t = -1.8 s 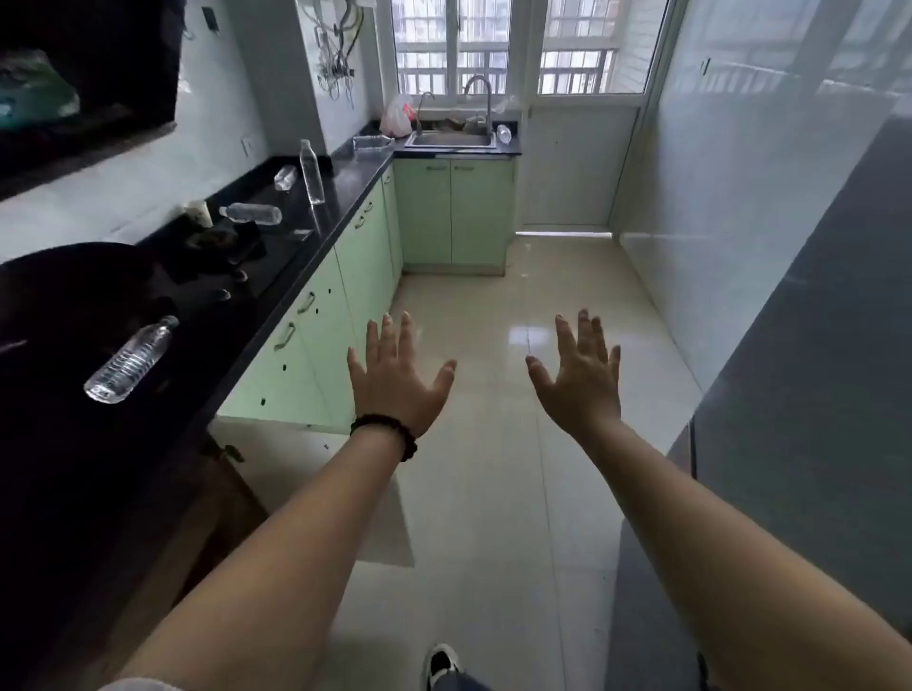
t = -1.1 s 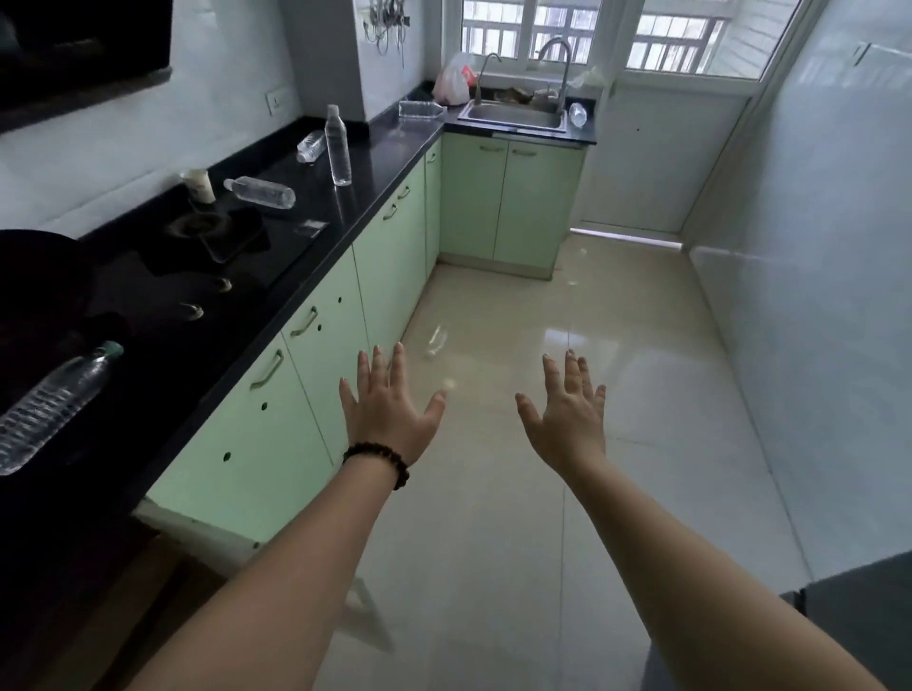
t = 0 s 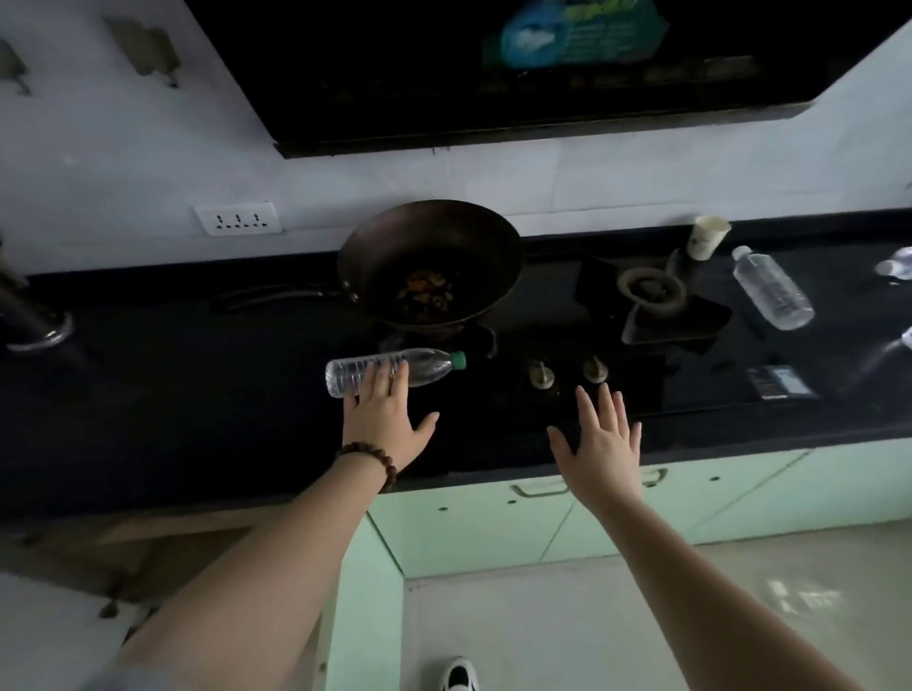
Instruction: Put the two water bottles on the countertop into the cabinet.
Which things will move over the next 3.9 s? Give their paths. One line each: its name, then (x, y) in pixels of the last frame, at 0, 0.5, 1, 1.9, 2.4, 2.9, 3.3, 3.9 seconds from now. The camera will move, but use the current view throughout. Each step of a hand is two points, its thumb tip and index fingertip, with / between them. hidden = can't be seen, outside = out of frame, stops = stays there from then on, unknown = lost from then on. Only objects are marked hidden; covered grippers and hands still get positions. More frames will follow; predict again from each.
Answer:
clear water bottle with green cap: (392, 372) (395, 376) (397, 386) (822, 346) (893, 315) (854, 293) (838, 296) (691, 424)
clear water bottle with white cap: outside outside outside outside outside outside outside (806, 374)
left hand: (436, 408)/(399, 356) (417, 391)/(399, 353) (428, 396)/(411, 363) (882, 354)/(831, 329) outside/(908, 291) (908, 283)/(872, 272) (889, 283)/(848, 278) (751, 389)/(702, 403)
right hand: (552, 424)/(584, 383) (518, 378)/(544, 346) (540, 379)/(565, 347) outside outside outside outside (792, 377)/(804, 335)

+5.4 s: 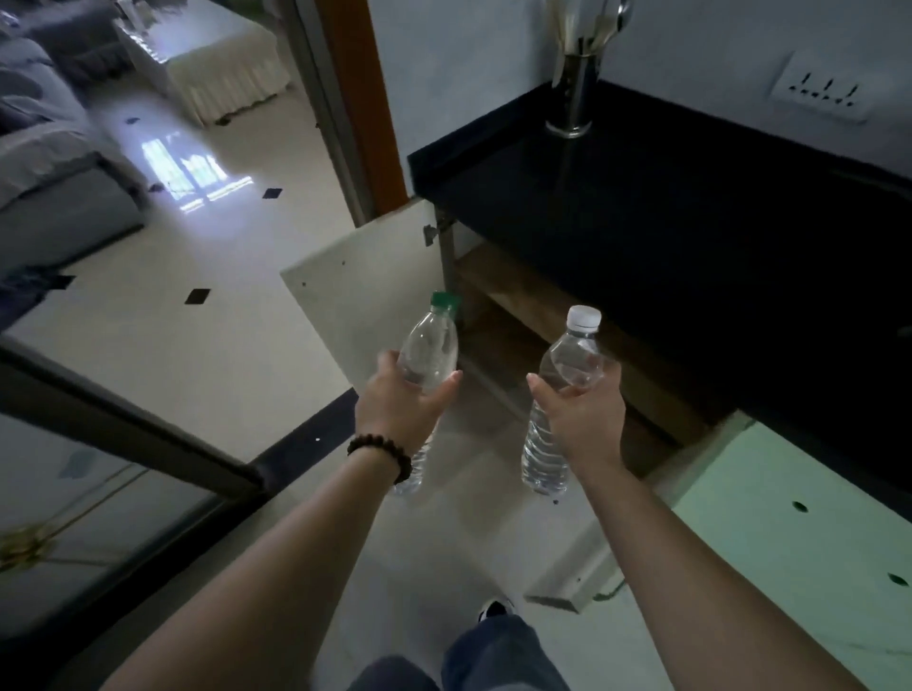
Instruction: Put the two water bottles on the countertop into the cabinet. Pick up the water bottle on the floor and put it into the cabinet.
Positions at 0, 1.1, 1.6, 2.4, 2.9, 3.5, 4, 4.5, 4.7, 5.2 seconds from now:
clear water bottle with green cap: (423, 389) (535, 355) (593, 339) (599, 344) (591, 332) (591, 332) hidden hidden hidden hidden
clear water bottle with white cap: (561, 402) (577, 385) (607, 361) (621, 359) (611, 350) (611, 350) hidden hidden hidden hidden
left hand: (457, 370)/(414, 365) (568, 356)/(553, 356) (617, 340)/(613, 327) (624, 351)/(629, 333) (587, 362)/(596, 339) (535, 353)/(555, 316) (619, 579)/(690, 527) outside outside outside
right hand: (531, 373)/(582, 358) (580, 370)/(603, 376) (617, 330)/(627, 342) (635, 348)/(639, 348) (611, 375)/(635, 369) (556, 376)/(600, 385) outside outside outside unknown

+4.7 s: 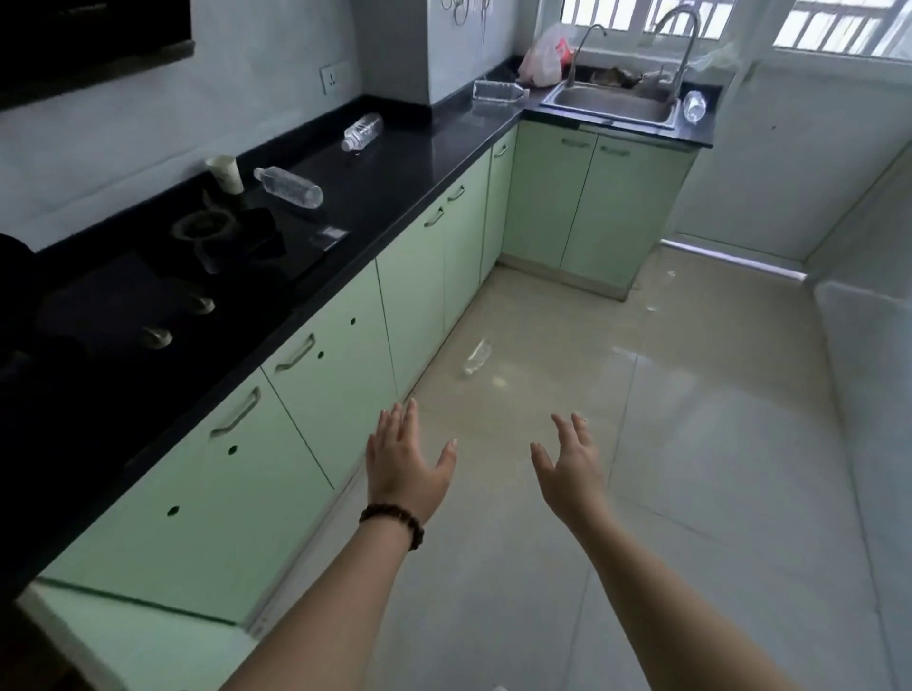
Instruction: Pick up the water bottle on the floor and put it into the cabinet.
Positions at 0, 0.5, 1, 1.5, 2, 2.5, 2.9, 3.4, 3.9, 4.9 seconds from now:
clear water bottle with white cap: (476, 358) (476, 358) (476, 358) (476, 358) (476, 358) (477, 352) (485, 306) (493, 207) (437, 153) (360, 155)
left hand: (451, 437)/(407, 397) (460, 314)/(427, 294) (473, 264)/(444, 255) (495, 262)/(467, 264) (474, 335)/(452, 340) (465, 357)/(445, 361) (476, 305)/(452, 311) (479, 203)/(450, 205) (420, 170)/(388, 171) (303, 183)/(264, 179)
right hand: (535, 442)/(556, 412) (509, 331)/(520, 314) (512, 270)/(520, 261) (519, 263)/(514, 258) (491, 339)/(483, 330) (478, 358)/(464, 349) (484, 309)/(476, 298) (495, 207)/(488, 195) (438, 155)/(434, 142) (350, 157)/(354, 144)

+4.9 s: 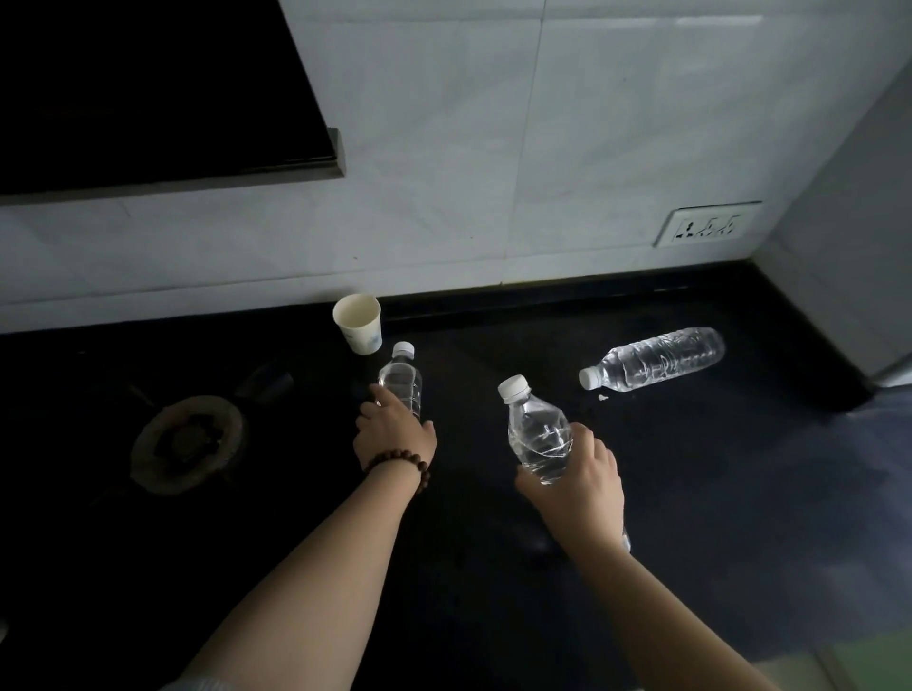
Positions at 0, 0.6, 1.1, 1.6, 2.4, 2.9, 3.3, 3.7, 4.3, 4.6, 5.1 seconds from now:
clear water bottle with white cap: (560, 460) (555, 491) outside outside hidden hidden hidden hidden outside outside outside
clear water bottle with white cap: (399, 395) (413, 548) outside hidden hidden hidden hidden hidden outside outside outside
left hand: (429, 423)/(370, 385) (444, 546)/(386, 514) outside unknown
right hand: (522, 470)/(564, 435) (529, 512)/(555, 463) outside unknown

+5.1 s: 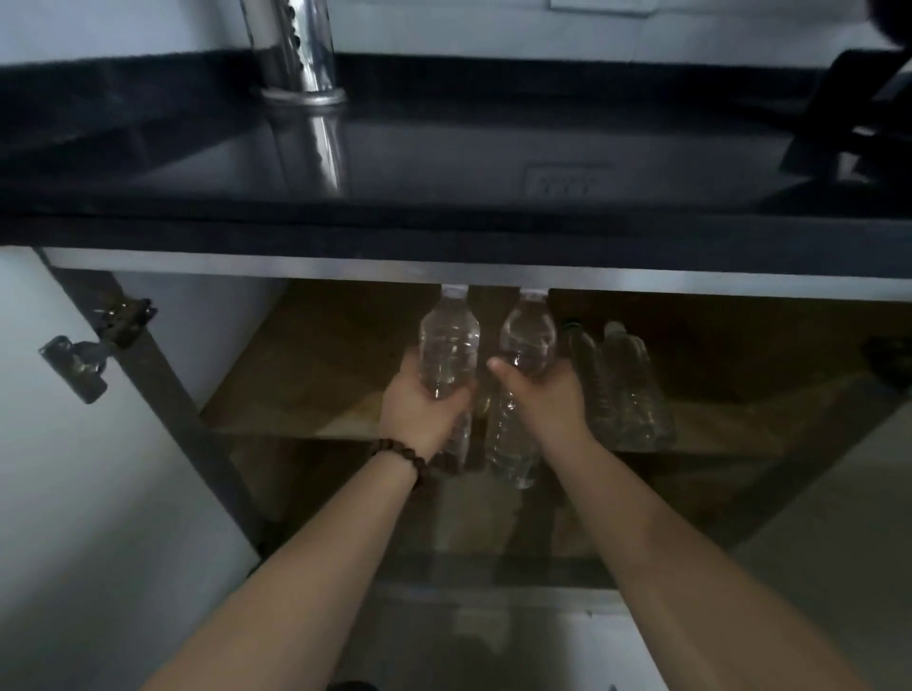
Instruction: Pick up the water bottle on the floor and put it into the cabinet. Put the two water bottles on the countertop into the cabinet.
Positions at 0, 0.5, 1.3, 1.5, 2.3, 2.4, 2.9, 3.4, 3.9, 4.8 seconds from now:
clear water bottle with white cap: (520, 388) (507, 382) (509, 388) (517, 380) (547, 356) (547, 356) (547, 356) hidden hidden hidden
clear water bottle with white cap: (449, 378) (457, 384) (466, 385) (472, 379) (485, 351) (485, 351) (485, 351) hidden hidden hidden
left hand: (480, 378)/(448, 351) (471, 366)/(466, 365) (497, 464)/(483, 356) (504, 454)/(489, 346) (533, 449)/(491, 347) (578, 415)/(508, 299) unknown
right hand: (484, 361)/(507, 356) (479, 364)/(506, 337) (488, 454)/(504, 362) (494, 445)/(511, 346) (584, 397)/(614, 368) (673, 368)/(676, 369) unknown

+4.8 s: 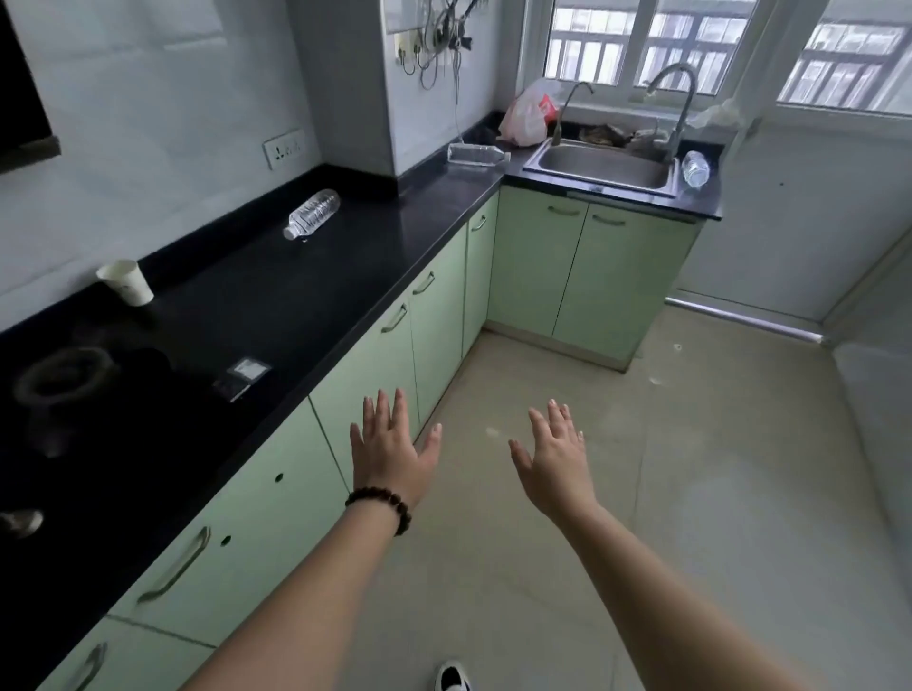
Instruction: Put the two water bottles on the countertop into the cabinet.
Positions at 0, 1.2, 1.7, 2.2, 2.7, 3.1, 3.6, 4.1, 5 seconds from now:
clear water bottle with white cap: (312, 214) (312, 214) (312, 214) (351, 207) (452, 180) (516, 161) (541, 154) (543, 157) (564, 172)
clear water bottle with white cap: (477, 155) (477, 155) (477, 155) (477, 155) (477, 155) (477, 155) (477, 155) (478, 157) (526, 180)
left hand: (432, 420)/(392, 384) (358, 227)/(324, 223) (305, 224)/(271, 225) (325, 212)/(295, 211) (414, 180)/(394, 175) (476, 153)/(461, 143) (498, 159)/(487, 137) (498, 164)/(485, 155) (542, 169)/(522, 180)
right hand: (513, 435)/(535, 403) (377, 211)/(371, 197) (316, 223)/(287, 203) (343, 217)/(337, 202) (438, 184)/(448, 174) (502, 161)/(516, 155) (528, 152)/(542, 150) (530, 154)/(546, 153) (555, 168)/(559, 165)

